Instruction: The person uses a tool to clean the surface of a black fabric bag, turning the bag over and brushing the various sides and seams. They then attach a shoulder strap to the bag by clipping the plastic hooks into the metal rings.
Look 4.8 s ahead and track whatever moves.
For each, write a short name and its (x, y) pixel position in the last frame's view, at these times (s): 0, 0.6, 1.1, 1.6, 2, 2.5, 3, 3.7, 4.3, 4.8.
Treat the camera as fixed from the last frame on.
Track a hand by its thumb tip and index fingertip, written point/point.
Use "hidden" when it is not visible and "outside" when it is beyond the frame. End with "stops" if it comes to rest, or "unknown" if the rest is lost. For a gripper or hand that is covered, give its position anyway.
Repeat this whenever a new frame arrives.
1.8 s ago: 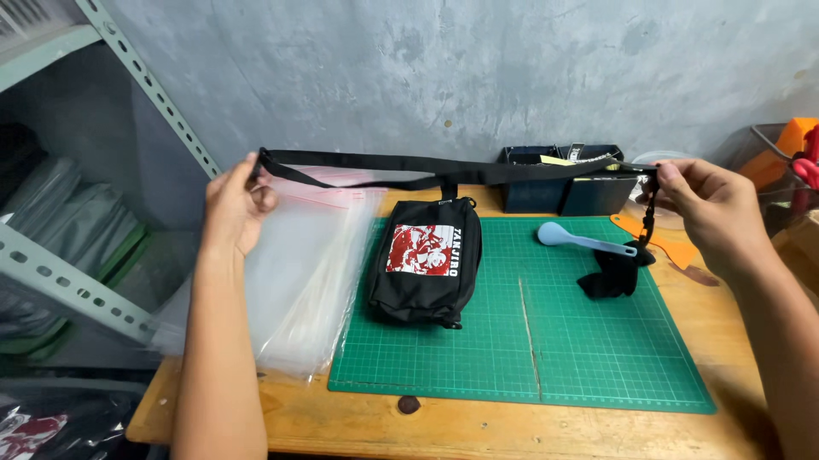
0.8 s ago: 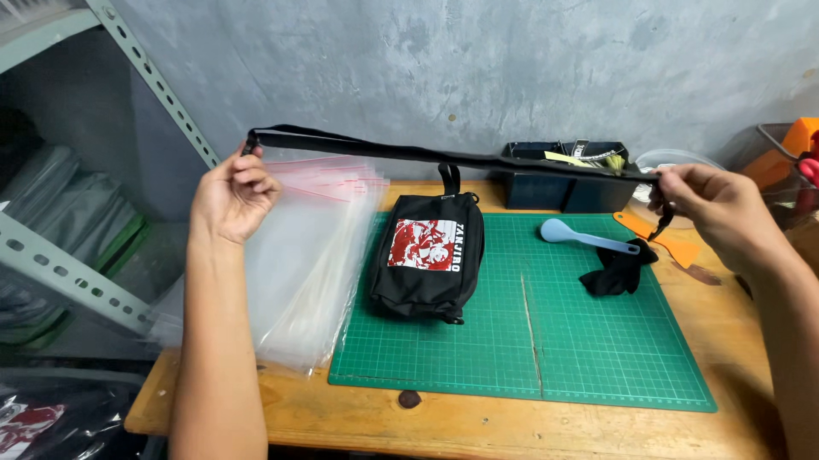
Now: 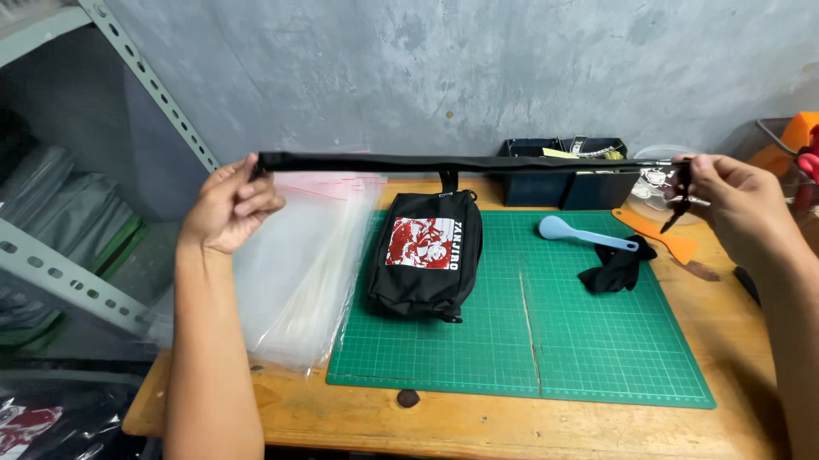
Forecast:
black shoulder strap with hooks: (467, 164) (454, 167) (506, 215) (514, 195) (499, 169) (469, 173) (465, 213) (421, 206) (420, 218) (413, 227)
left hand: (253, 159)/(270, 161) (253, 162)/(253, 144) (333, 186)/(324, 201) (325, 228)/(325, 235) (307, 165)/(291, 178) (315, 170)/(280, 177) (322, 175)/(300, 177) (512, 274)/(512, 281) (507, 255)/(510, 288) (480, 266)/(465, 288)
right hand: (695, 158)/(674, 164) (654, 181)/(640, 193) (681, 161)/(663, 164) (718, 146)/(701, 150) (708, 150)/(692, 152) (669, 162)/(650, 163) (630, 188)/(612, 180) (532, 255)/(531, 214) (543, 241)/(542, 197) (513, 287)/(509, 280)

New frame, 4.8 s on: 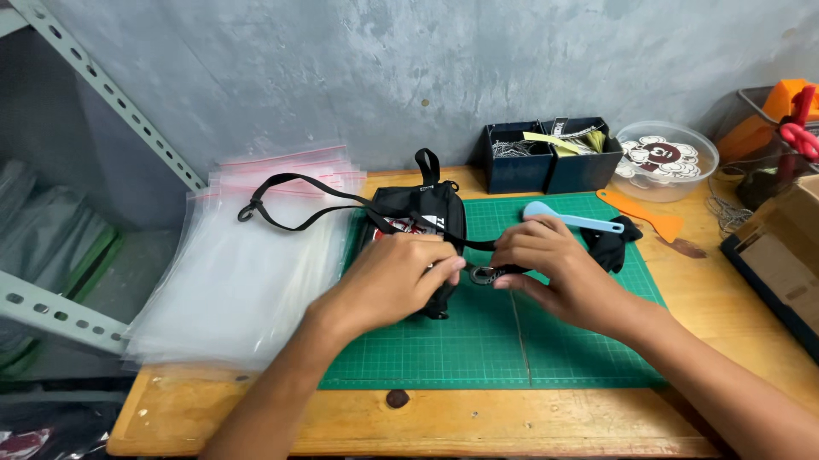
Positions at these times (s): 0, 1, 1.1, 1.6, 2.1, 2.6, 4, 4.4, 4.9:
black shoulder strap with hooks: (390, 224) (398, 226) (398, 227) (396, 230) (398, 234) (403, 233) (423, 219) (425, 230) (468, 198)
black fabric bag with red and white print: (412, 238) (415, 252) (415, 252) (415, 252) (415, 251) (424, 256) (432, 278) (489, 298) (490, 295)
left hand: (459, 261)/(446, 285) (462, 312)/(463, 317) (461, 306)/(463, 309) (463, 307)/(467, 312) (466, 314)/(468, 317) (473, 321)/(477, 323) (391, 233)/(383, 232) (409, 245)/(405, 244) (386, 232)/(377, 229)
right hand: (496, 280)/(492, 273) (480, 303)/(480, 297) (486, 305)/(488, 300) (486, 311)/(486, 308) (485, 315)/(483, 308) (488, 313)/(483, 311) (458, 350)/(447, 311) (493, 269)/(502, 268) (515, 195)/(507, 202)

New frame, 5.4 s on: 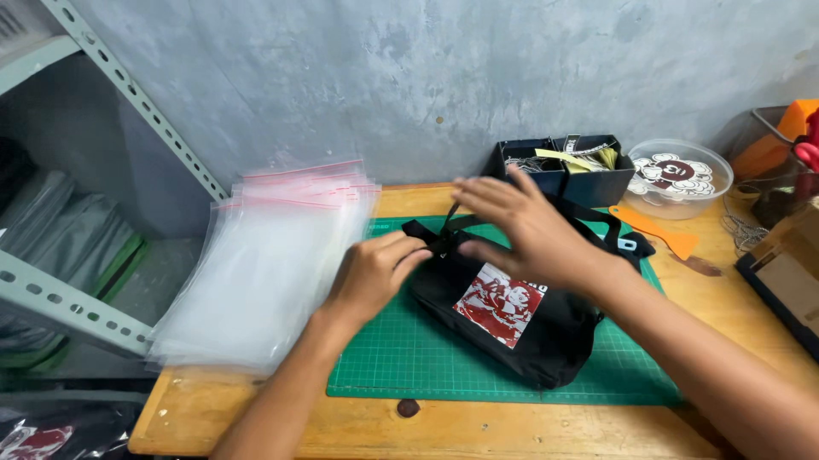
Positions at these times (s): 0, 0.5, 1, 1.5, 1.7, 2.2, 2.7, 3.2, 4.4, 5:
black shoulder strap with hooks: (544, 204) (551, 214) (544, 217) (556, 223) (552, 224) (513, 254) (498, 218) (507, 212) (527, 232) (527, 233)
black fabric bag with red and white print: (503, 309) (503, 309) (503, 309) (503, 309) (496, 304) (498, 373) (496, 373) (491, 348) (486, 350) (485, 352)
left hand: (427, 251)/(428, 252) (429, 260)/(432, 248) (441, 260)/(443, 249) (429, 235)/(451, 258) (440, 251)/(444, 273) (450, 274)/(411, 256) (446, 297)/(432, 285) (441, 259)/(441, 250) (439, 251)/(435, 245) (440, 250)/(435, 244)
right hand: (461, 253)/(454, 202) (466, 248)/(470, 241) (448, 269)/(448, 248) (464, 249)/(469, 250) (495, 232)/(498, 224) (517, 201)/(529, 191) (469, 255)/(466, 245) (464, 253)/(471, 244) (447, 260)/(464, 264) (442, 263)/(461, 268)

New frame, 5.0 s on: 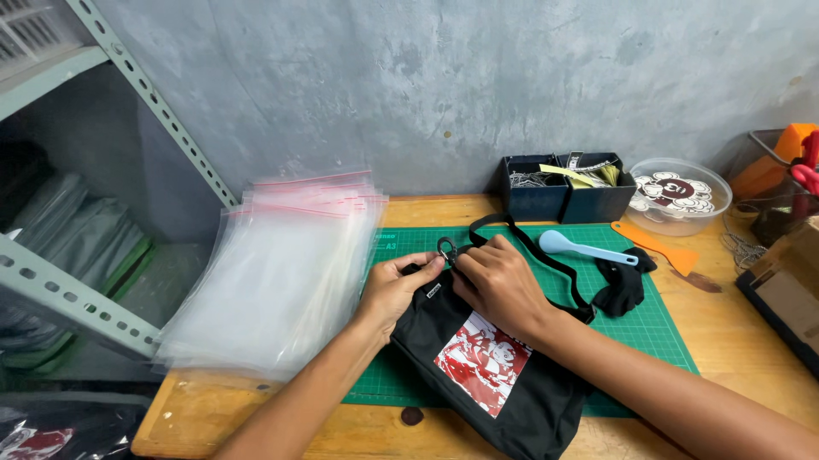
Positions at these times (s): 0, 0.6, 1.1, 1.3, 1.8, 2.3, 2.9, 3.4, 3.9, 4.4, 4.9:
black shoulder strap with hooks: (531, 245) (534, 245) (532, 244) (531, 243) (533, 246) (532, 251) (531, 230) (520, 225) (514, 223) (522, 233) (532, 194)
black fabric bag with red and white print: (489, 363) (496, 367) (495, 368) (496, 369) (496, 371) (491, 372) (498, 370) (496, 381) (479, 378) (461, 378) (447, 369)
left hand: (445, 261)/(440, 255) (455, 268)/(450, 262) (457, 266)/(453, 258) (452, 269)/(448, 260) (455, 265)/(449, 260) (454, 270)/(447, 264) (456, 263)/(455, 259) (458, 269)/(455, 269) (449, 271)/(445, 249) (402, 239)/(418, 245) (379, 228)/(396, 241)
right hand: (448, 273)/(466, 278) (468, 272)/(454, 248) (460, 265)/(453, 237) (464, 269)/(456, 241) (469, 274)/(462, 253) (463, 280)/(462, 268) (487, 263)/(472, 253) (462, 264)/(465, 260) (469, 255)/(476, 258) (515, 239)/(512, 233) (529, 205)/(529, 200)

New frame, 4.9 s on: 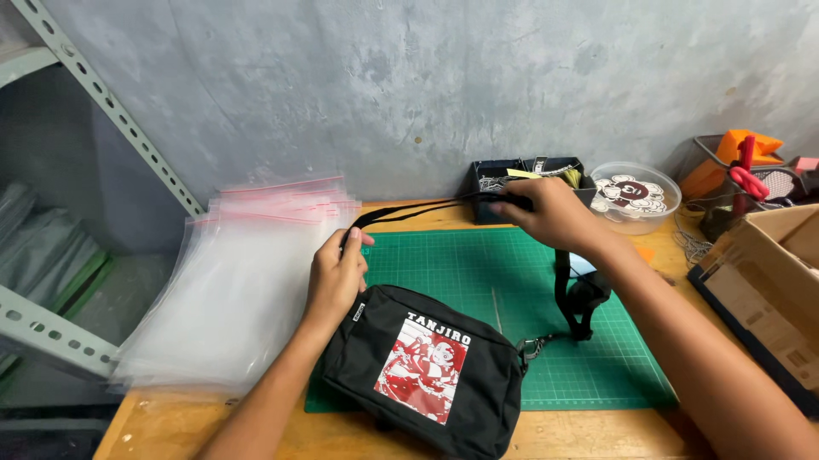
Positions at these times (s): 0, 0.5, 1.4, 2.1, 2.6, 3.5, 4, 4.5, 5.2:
black shoulder strap with hooks: (502, 198) (505, 203) (494, 198) (495, 217) (492, 221) (478, 175) (415, 170) (419, 181) (421, 181)
black fabric bag with red and white print: (422, 372) (414, 357) (415, 357) (413, 355) (414, 352) (427, 364) stops
left hand: (353, 233)/(370, 246) (334, 224)/(349, 235) (326, 215)/(351, 227) (331, 220)/(344, 227) (330, 222)/(340, 231) (388, 256)/(347, 212) (437, 257)/(467, 219) (426, 249)/(436, 232) (423, 267)/(424, 258)
right hand: (499, 209)/(499, 204) (508, 216)/(503, 202) (520, 184)/(515, 204) (519, 215)/(506, 215) (521, 218)/(504, 226) (504, 167)/(486, 152) (419, 156)/(409, 156) (434, 180)/(411, 171) (422, 185)/(420, 171)

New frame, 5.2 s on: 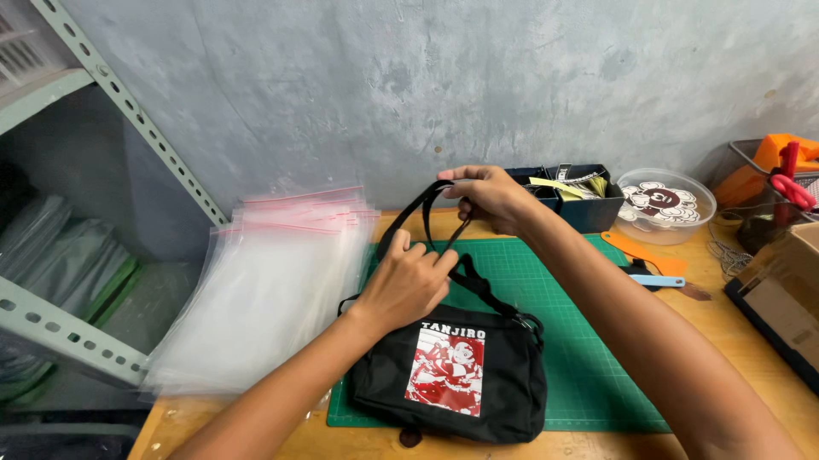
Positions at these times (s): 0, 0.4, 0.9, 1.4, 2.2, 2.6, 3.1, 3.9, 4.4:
black shoulder strap with hooks: (442, 189) (459, 207) (481, 196) (508, 178) (457, 156) (429, 170) (421, 174) (441, 218) (448, 219)
black fabric bag with red and white print: (447, 372) (437, 359) (424, 361) (430, 366) stops
left hand: (444, 276)/(445, 267) (441, 293)/(457, 261) (422, 296)/(399, 251) (410, 261)/(412, 265) (393, 253)/(394, 253) (455, 267)/(487, 245) (445, 266)/(472, 245) (421, 285)/(435, 285) (429, 293)/(432, 296)
right hand: (443, 193)/(440, 179) (476, 200)/(467, 192) (512, 158)/(508, 158) (550, 136)/(541, 136) (485, 174)/(482, 147) (446, 189)/(438, 159) (441, 186)/(427, 165) (449, 186)/(449, 173) (456, 176)/(456, 158)

